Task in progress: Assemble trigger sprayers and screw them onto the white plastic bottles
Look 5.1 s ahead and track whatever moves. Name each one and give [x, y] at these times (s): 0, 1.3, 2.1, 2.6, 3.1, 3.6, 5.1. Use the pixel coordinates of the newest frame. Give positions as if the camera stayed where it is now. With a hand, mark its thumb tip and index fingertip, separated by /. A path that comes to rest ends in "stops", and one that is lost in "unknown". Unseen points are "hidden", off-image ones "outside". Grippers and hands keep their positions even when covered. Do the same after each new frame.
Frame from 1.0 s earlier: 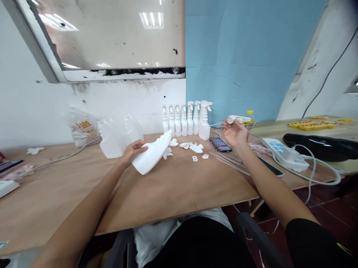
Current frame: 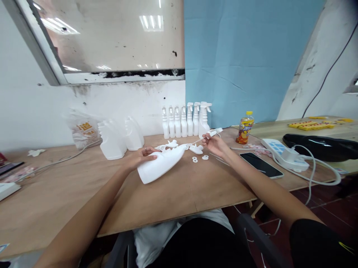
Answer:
white plastic bottle: [161, 164] [165, 168] [167, 169] [166, 169] [164, 164] [150, 168] [151, 161]
white trigger sprayer: [213, 134] [195, 147] [197, 146] [196, 146] [192, 149] [187, 156] [184, 156]
left hand: [157, 157]/[158, 153] [163, 160]/[165, 155] [163, 160]/[166, 155] [164, 160]/[165, 154] [168, 160]/[168, 150] [176, 169]/[177, 150] [170, 165]/[172, 148]
right hand: [207, 135]/[209, 135] [189, 151]/[190, 153] [190, 152]/[191, 145] [189, 151]/[193, 154] [185, 152]/[191, 156] [180, 162]/[185, 165] [174, 163]/[174, 153]

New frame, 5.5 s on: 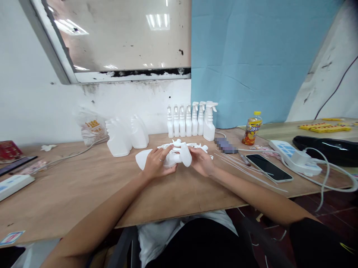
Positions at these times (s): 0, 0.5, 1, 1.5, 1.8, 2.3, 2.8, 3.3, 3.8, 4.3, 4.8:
white trigger sprayer: [185, 156] [188, 160] [189, 162] [189, 162] [189, 162] [189, 162] [188, 161] [189, 163] [189, 163] [189, 163] [189, 160]
left hand: [174, 162]/[173, 145] [176, 167]/[178, 149] stops
right hand: [190, 148]/[181, 152] [190, 152]/[184, 154] [190, 155]/[185, 157] [191, 155]/[186, 158] [191, 155]/[185, 158] [192, 153]/[186, 157] [192, 152]/[185, 153] [191, 152]/[186, 157] [192, 154]/[185, 157] [190, 154]/[186, 157] [192, 154]/[183, 154]

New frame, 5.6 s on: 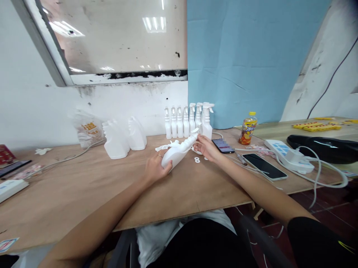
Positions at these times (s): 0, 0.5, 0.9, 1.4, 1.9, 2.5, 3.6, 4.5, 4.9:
white plastic bottle: [176, 153] [185, 150] [201, 125] [200, 129] stops
white trigger sprayer: [195, 134] [208, 126] [206, 104] [202, 108] stops
white trigger sprayer: hidden [167, 154] [167, 154] [168, 157] [170, 158] [177, 163] stops
left hand: [171, 161]/[169, 151] [182, 171]/[181, 156] [173, 163]/[173, 150] [173, 164]/[170, 160] [172, 162]/[174, 156] [175, 163]/[177, 163] [180, 170]/[182, 163] [178, 170]/[178, 164] [179, 170]/[179, 158]
right hand: [197, 137]/[199, 138] [176, 160]/[184, 143] [196, 130]/[202, 118] [199, 133]/[205, 125] [198, 137]/[199, 135] [192, 154]/[193, 155] [180, 170]/[179, 164] [213, 156]/[215, 157] [210, 142]/[210, 143]

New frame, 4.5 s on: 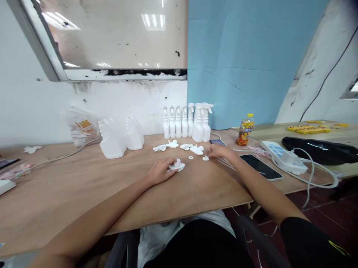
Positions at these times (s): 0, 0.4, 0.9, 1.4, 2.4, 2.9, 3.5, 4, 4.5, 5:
white trigger sprayer: [177, 165] [177, 165] [178, 165] [177, 166] [178, 165] [178, 166] [176, 163] [187, 152] [215, 127] [218, 128]
thin clear dip tube: hidden [222, 154] [220, 159] [214, 148] [186, 145] [179, 148] [172, 148] [181, 141] [195, 136] [198, 136]
white plastic bottle: [111, 141] [111, 141] [111, 141] [111, 141] [111, 141] [111, 141] [111, 141] [111, 141] [111, 137] [140, 142]
left hand: [176, 170]/[176, 164] [177, 170]/[177, 158] [177, 170]/[178, 161] [177, 170]/[178, 160] [177, 171]/[179, 160] [178, 171]/[179, 164] [177, 166]/[176, 159] [138, 140]/[130, 134] [123, 146]/[102, 138] [142, 151]/[135, 134]
right hand: [210, 157]/[213, 157] [209, 143]/[208, 143] [212, 157]/[214, 157] [210, 150]/[207, 145] [176, 151]/[180, 157] [176, 158]/[181, 160] [181, 161]/[175, 153] [188, 153]/[183, 146] [215, 127]/[209, 133] [220, 125]/[216, 132]

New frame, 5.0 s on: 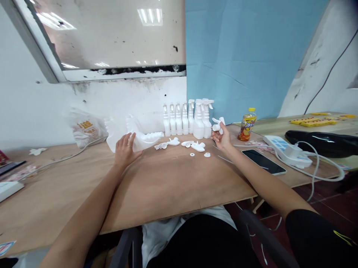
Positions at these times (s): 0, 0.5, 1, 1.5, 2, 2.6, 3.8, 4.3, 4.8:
white trigger sprayer: [219, 124] [214, 126] [198, 139] [197, 140] [198, 140] [199, 141] stops
thin clear dip tube: [199, 132] [191, 134] hidden hidden hidden hidden hidden hidden hidden
white plastic bottle: [141, 141] [147, 142] [173, 151] [172, 151] stops
left hand: [143, 150]/[135, 133] [147, 150]/[141, 134] [166, 161]/[165, 142] stops
right hand: [221, 121]/[217, 128] [215, 125]/[211, 131] [194, 143]/[194, 140] [193, 145]/[193, 141] [194, 144]/[193, 141] [192, 147]/[194, 141] [192, 149]/[192, 138] [194, 152]/[197, 149] [192, 151]/[194, 147]

